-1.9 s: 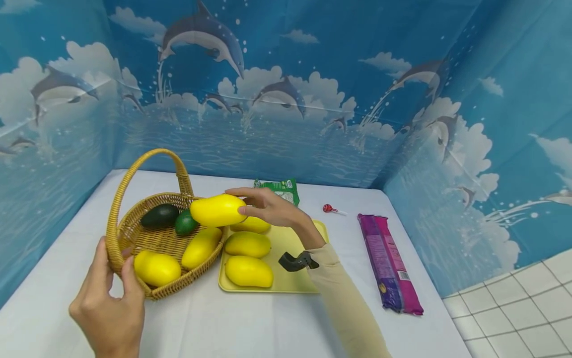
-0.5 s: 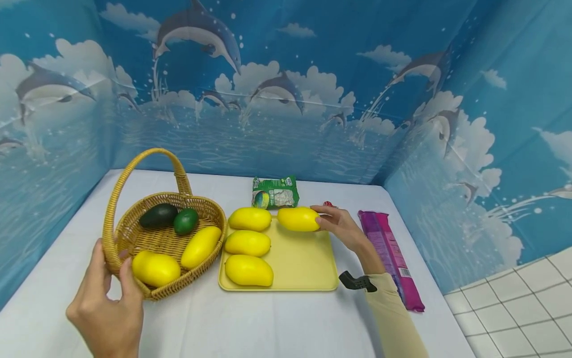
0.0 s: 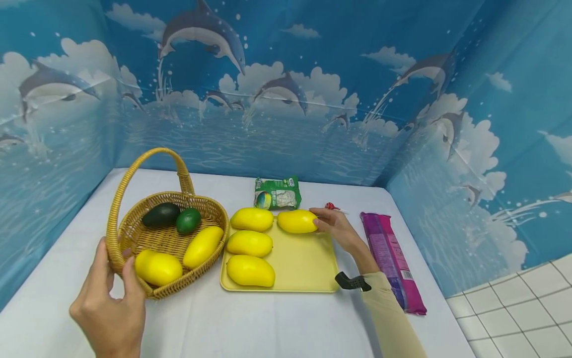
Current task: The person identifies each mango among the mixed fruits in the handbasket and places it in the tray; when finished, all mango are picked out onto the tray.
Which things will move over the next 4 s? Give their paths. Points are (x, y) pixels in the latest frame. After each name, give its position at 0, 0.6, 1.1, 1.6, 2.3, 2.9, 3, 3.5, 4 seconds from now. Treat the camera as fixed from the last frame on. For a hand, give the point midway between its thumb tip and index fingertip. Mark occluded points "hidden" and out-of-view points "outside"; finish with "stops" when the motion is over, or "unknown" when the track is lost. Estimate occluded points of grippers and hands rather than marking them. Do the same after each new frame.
right hand: (320, 215) (318, 216) (318, 217) (321, 216) (266, 191) (190, 234) (183, 238) (169, 248) (164, 263)

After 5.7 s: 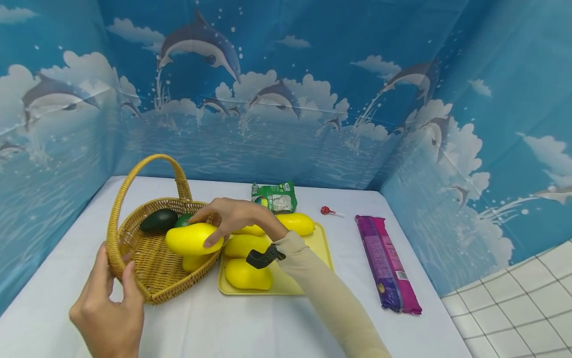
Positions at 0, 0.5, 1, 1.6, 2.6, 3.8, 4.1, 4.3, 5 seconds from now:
yellow mango: (194, 239) (216, 236) (245, 235) (282, 238) (298, 246) stops
right hand: (206, 233) (233, 231) (265, 230) (303, 235) (319, 245) (318, 245) (319, 244) (320, 243) (241, 220)

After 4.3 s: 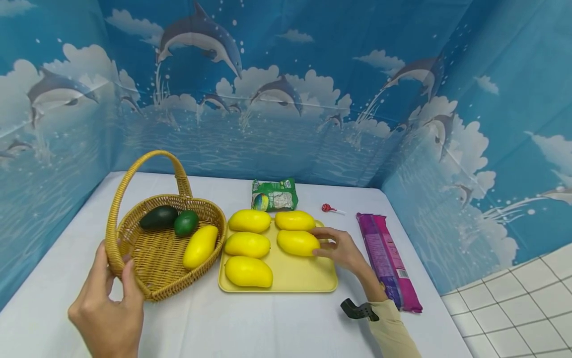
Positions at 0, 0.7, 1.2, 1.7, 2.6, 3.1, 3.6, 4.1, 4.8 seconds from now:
yellow mango: (201, 246) (201, 246) (159, 256) (167, 258) (165, 259) (166, 256) (192, 238) (231, 231) (291, 240)
right hand: (321, 241) (242, 219) (196, 249) (176, 237) (178, 247) (179, 246) (204, 230) (246, 225) (305, 242)

